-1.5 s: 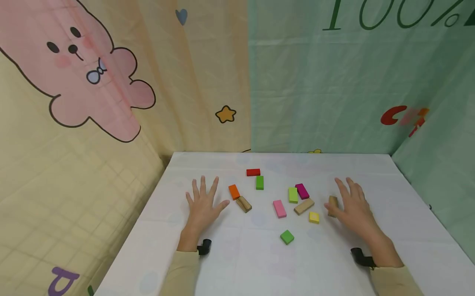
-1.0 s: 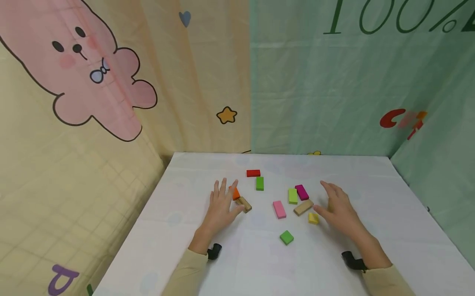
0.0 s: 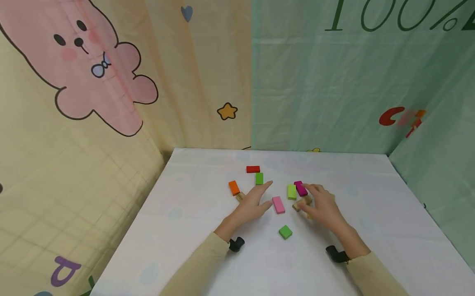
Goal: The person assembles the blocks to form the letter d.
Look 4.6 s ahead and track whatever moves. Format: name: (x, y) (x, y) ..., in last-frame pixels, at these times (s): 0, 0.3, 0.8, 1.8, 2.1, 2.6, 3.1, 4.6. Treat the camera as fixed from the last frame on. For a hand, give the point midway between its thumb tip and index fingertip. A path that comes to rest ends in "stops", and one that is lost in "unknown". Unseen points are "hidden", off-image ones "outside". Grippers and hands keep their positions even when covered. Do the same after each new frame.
long natural wooden block: (301, 203) (301, 203) (301, 202) (302, 203) (303, 203) (301, 204) (300, 207) (296, 213)
left hand: (271, 192) (280, 192) (292, 195) (291, 202) (291, 202) (292, 204) (292, 206) (292, 214)
right hand: (299, 196) (298, 197) (298, 200) (298, 202) (300, 201) (299, 202) (297, 205) (292, 214)

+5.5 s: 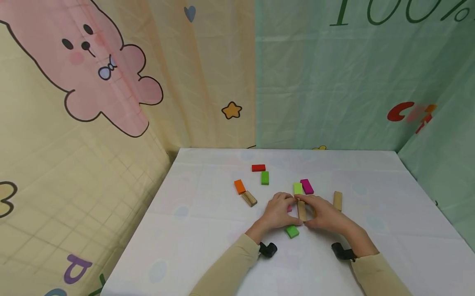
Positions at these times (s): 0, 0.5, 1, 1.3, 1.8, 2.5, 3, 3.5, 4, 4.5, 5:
long natural wooden block: (338, 201) (338, 201) (338, 201) (338, 201) (338, 201) (338, 201) (338, 203) (337, 202) (334, 201) (327, 200) (318, 194)
right hand: (299, 211) (300, 210) (311, 199) (316, 194) (328, 192) (331, 197) (333, 202) (333, 202) (329, 202) (323, 199) (314, 193)

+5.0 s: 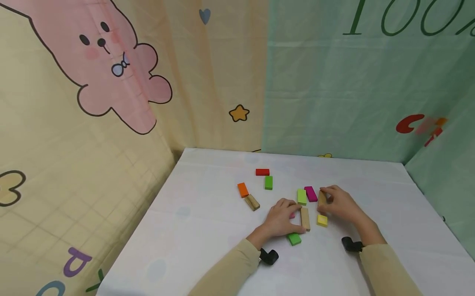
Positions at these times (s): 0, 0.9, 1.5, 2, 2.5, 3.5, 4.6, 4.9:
long natural wooden block: (322, 201) (311, 196) (304, 194) (305, 197) stops
magenta block: (311, 193) (303, 191) (297, 188) stops
lime green block: (301, 197) (294, 195) (287, 193) stops
right hand: (318, 200) (306, 195) (300, 193) stops

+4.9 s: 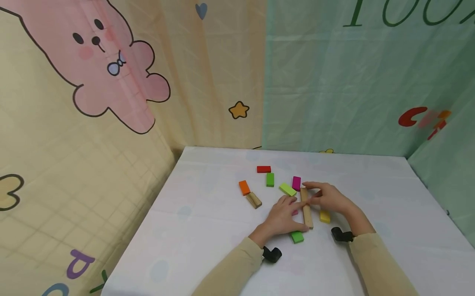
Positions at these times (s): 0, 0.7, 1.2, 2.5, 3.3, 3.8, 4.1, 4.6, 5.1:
right hand: (305, 194) (306, 182) (299, 181) (295, 182) (296, 175) (302, 175) (303, 177) stops

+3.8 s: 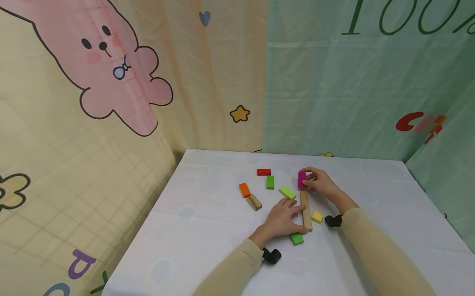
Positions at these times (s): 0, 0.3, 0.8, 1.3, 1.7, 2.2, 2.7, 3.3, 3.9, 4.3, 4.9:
right hand: (301, 177) (303, 179) (303, 180) (303, 182) (301, 183) (301, 183) (304, 180) (294, 183) (289, 190) stops

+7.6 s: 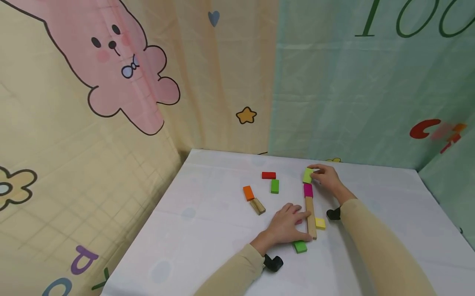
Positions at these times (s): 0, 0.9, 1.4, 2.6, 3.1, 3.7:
left hand: (312, 227) (312, 227) (311, 228) (312, 227) (310, 218) (300, 207)
right hand: (309, 171) (307, 174) (307, 175) (306, 177) (313, 176) (315, 187)

